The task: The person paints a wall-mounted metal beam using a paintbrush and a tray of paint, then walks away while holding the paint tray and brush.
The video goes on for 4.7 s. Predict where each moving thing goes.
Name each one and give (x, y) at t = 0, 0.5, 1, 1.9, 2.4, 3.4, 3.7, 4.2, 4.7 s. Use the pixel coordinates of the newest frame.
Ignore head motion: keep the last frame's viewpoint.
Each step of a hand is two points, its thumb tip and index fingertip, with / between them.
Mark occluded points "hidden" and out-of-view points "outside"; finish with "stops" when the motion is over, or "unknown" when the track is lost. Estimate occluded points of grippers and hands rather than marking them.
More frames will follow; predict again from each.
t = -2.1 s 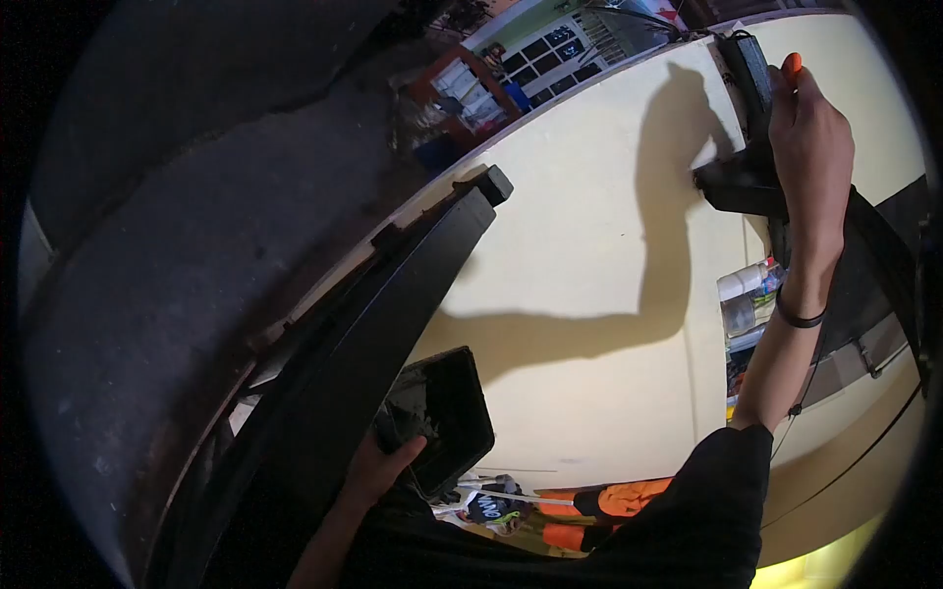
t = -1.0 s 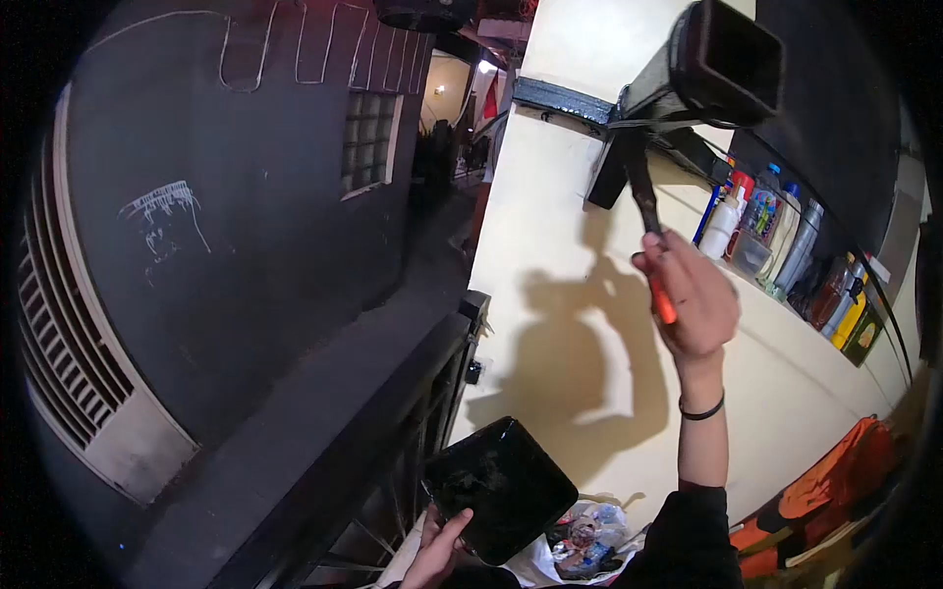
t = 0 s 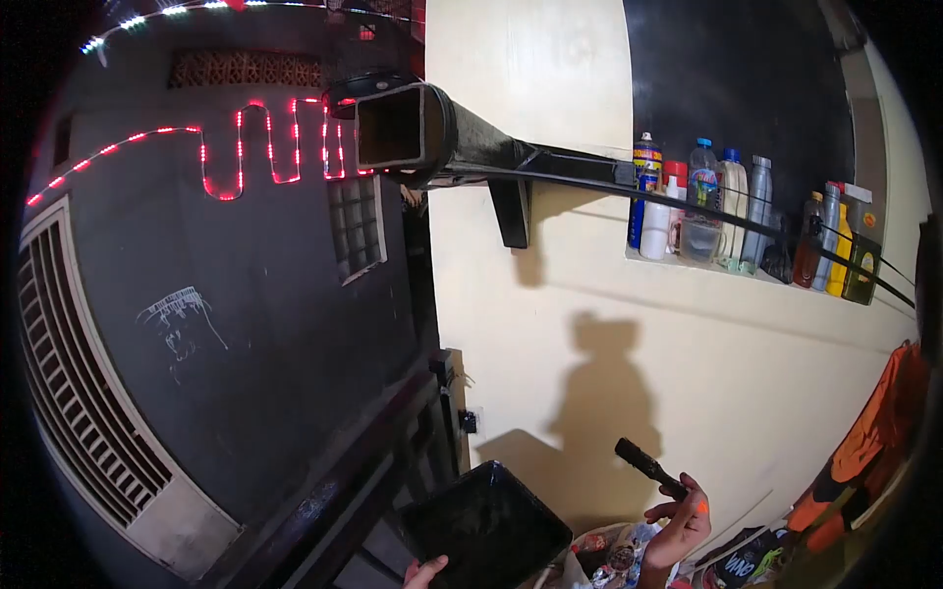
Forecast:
orange-handled paintbrush: (663, 479) (660, 461) (645, 384) (629, 175) (602, 162) (593, 158) (583, 158) (599, 194) (593, 198)
black paint tray: hidden hidden hidden (516, 546) (508, 534) (495, 523) stops
right hand: (700, 494)/(687, 478) (692, 469)/(682, 462) (696, 393)/(675, 381) (637, 191)/(639, 173) (622, 155)/(608, 147) (614, 150)/(611, 141) (613, 152)/(605, 145) (616, 197)/(607, 189) (600, 213)/(600, 205)

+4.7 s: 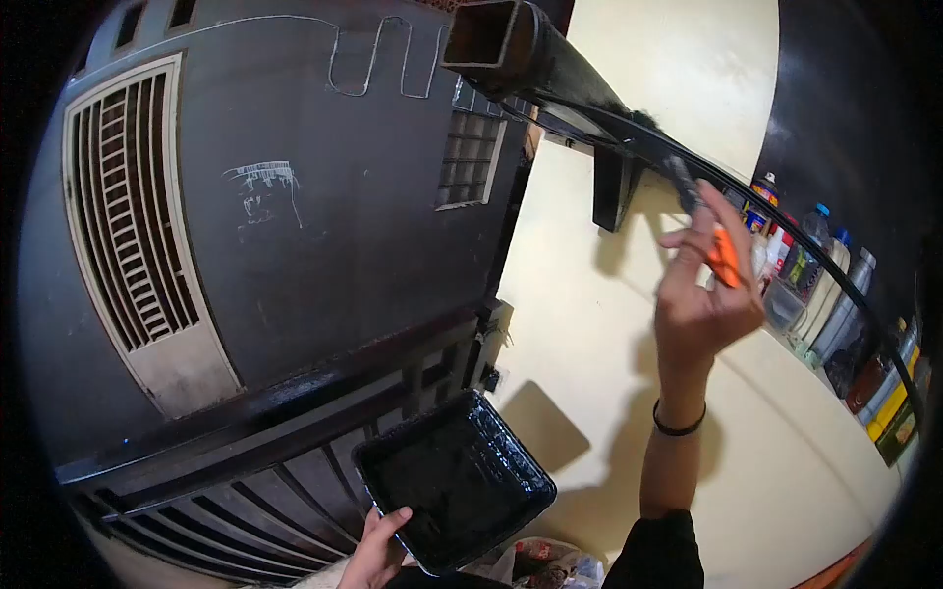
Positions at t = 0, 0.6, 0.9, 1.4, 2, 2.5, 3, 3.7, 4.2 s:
orange-handled paintbrush: (690, 196) (699, 209) (664, 236) (614, 227) (682, 239) (673, 205) (703, 156) (715, 146) (745, 128)
black paint tray: (454, 482) (447, 488) (441, 491) (435, 489) (435, 483) (441, 477) (446, 477) (454, 481) (457, 491)
left hand: (411, 509)/(403, 487) (400, 518)/(407, 498) (395, 521)/(390, 495) (387, 517)/(387, 495) (386, 508)/(384, 487) (394, 504)/(398, 482) (394, 500)/(388, 478) (402, 505)/(410, 483) (404, 517)/(415, 493)
right hand: (691, 215)/(694, 207) (712, 230)/(709, 215) (672, 255)/(675, 243) (613, 255)/(620, 227) (690, 267)/(692, 261) (704, 219)/(703, 199) (731, 159)/(731, 151) (734, 148)/(733, 146) (773, 125)/(763, 120)

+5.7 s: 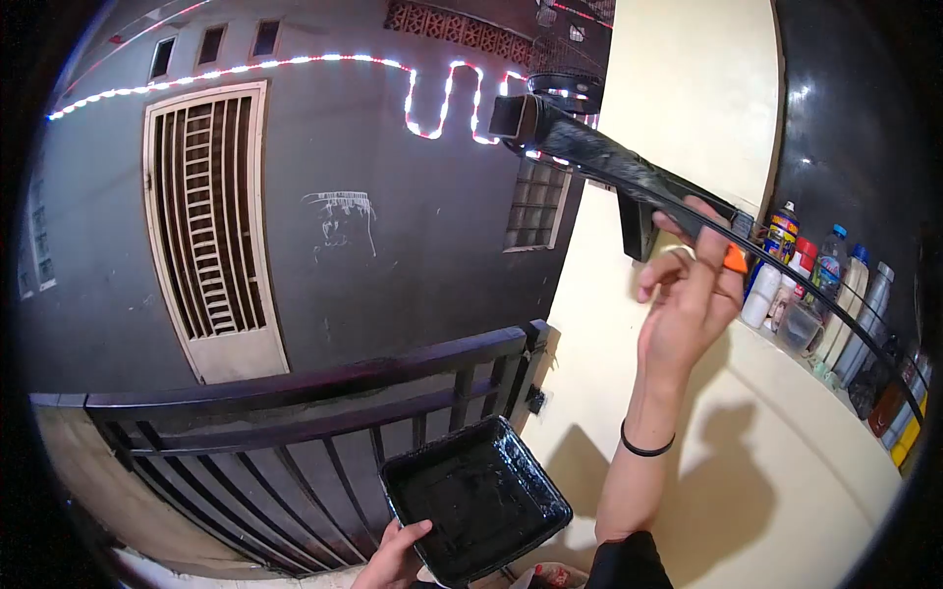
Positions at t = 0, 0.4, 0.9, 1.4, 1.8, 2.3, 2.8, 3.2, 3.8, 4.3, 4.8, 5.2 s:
orange-handled paintbrush: (670, 208) (601, 288) (553, 260) (566, 173) (565, 150) (545, 193) (532, 260) (510, 266) (454, 73) (349, 110) (374, 79) (364, 86)
black paint tray: (474, 499) (466, 505) (442, 493) (431, 488) (446, 489) (446, 490) (429, 492) (421, 491) (418, 498) (428, 515) (416, 503) (413, 498)
left hand: (429, 525)/(434, 504) (425, 524)/(427, 509) (390, 504)/(409, 490) (381, 495)/(403, 485) (391, 496)/(409, 488) (390, 494)/(403, 483) (377, 499)/(391, 490) (372, 496)/(388, 487) (377, 504)/(393, 487) (388, 521)/(408, 507) (376, 509)/(400, 498) (371, 502)/(398, 494)
right hand: (721, 228)/(692, 206) (644, 341)/(648, 305) (605, 311)/(606, 276) (610, 218)/(623, 193) (599, 162)/(632, 139) (545, 233)/(593, 192) (490, 334)/(505, 287) (494, 303)/(525, 267) (364, 30)/(451, 3) (325, 78)/(332, 80) (352, 77)/(383, 62) (334, 78)/(372, 54)

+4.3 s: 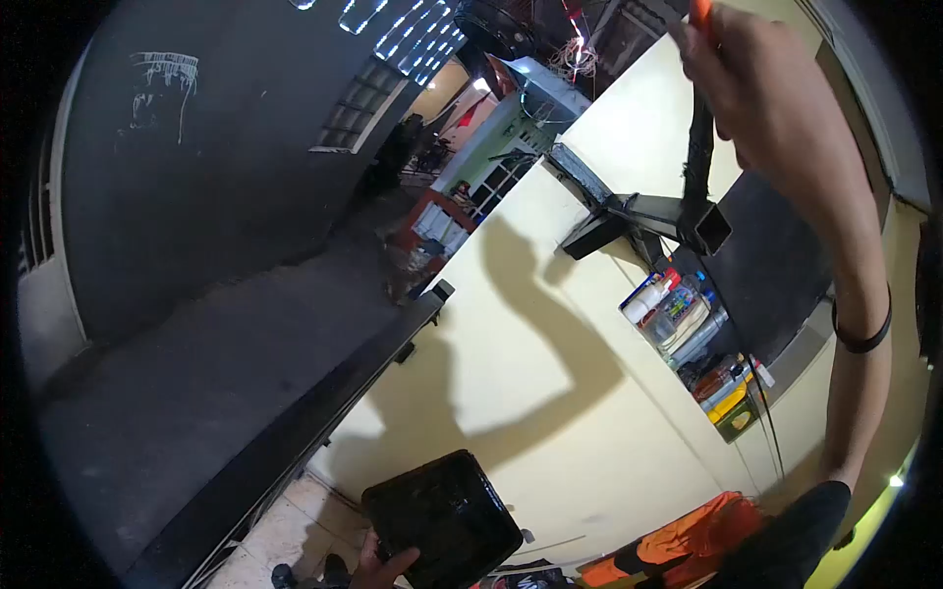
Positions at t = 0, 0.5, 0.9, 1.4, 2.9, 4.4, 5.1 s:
orange-handled paintbrush: (701, 125) (717, 107) (727, 122) (712, 139) (748, 145) (827, 255) (664, 383)
black paint tray: (441, 523) (428, 519) (422, 516) (426, 518) (420, 514) (437, 517) (416, 515)
left hand: (415, 550)/(401, 523) (404, 548)/(390, 519) (395, 546)/(384, 516) (397, 546)/(384, 514) (394, 541)/(381, 517) (405, 543)/(396, 508) (393, 546)/(381, 529)
right hand: (704, 22)/(742, 85) (699, 55)/(717, 84) (713, 47)/(730, 72) (683, 70)/(718, 92) (751, 110)/(755, 120) (869, 261)/(846, 246) (694, 402)/(673, 389)

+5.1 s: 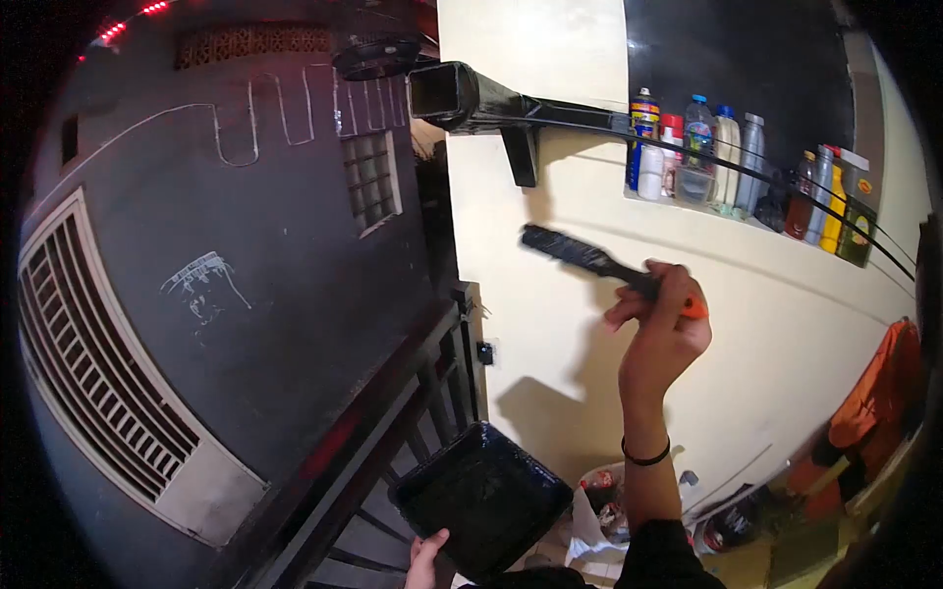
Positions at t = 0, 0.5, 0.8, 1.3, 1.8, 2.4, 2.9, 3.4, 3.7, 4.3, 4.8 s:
orange-handled paintbrush: (616, 271) (554, 135) (567, 125) (567, 150) (631, 206) (529, 213) (484, 283) (456, 205) (409, 182) (595, 451) (654, 479)
black paint tray: (480, 501) (477, 466) (487, 455) (511, 445) (513, 447) (496, 462) (486, 481) (486, 507) (481, 518) (485, 528) (497, 526)
left hand: (450, 533)/(454, 520) (459, 504)/(456, 493) (478, 494)/(469, 484) (503, 485)/(487, 475) (504, 485)/(488, 474) (478, 498)/(466, 487) (464, 516)/(452, 499) (456, 541)/(450, 518) (446, 550)/(442, 529) (458, 555)/(458, 537) (463, 537)/(478, 536)
right hand: (679, 272)/(648, 267) (621, 152)/(576, 139) (628, 140)/(587, 126) (611, 156)/(579, 146) (684, 259)/(626, 208) (595, 269)/(563, 225) (510, 341)/(509, 292) (467, 251)/(479, 208) (437, 182)/(440, 155) (632, 453)/(614, 451) (691, 483)/(676, 480)

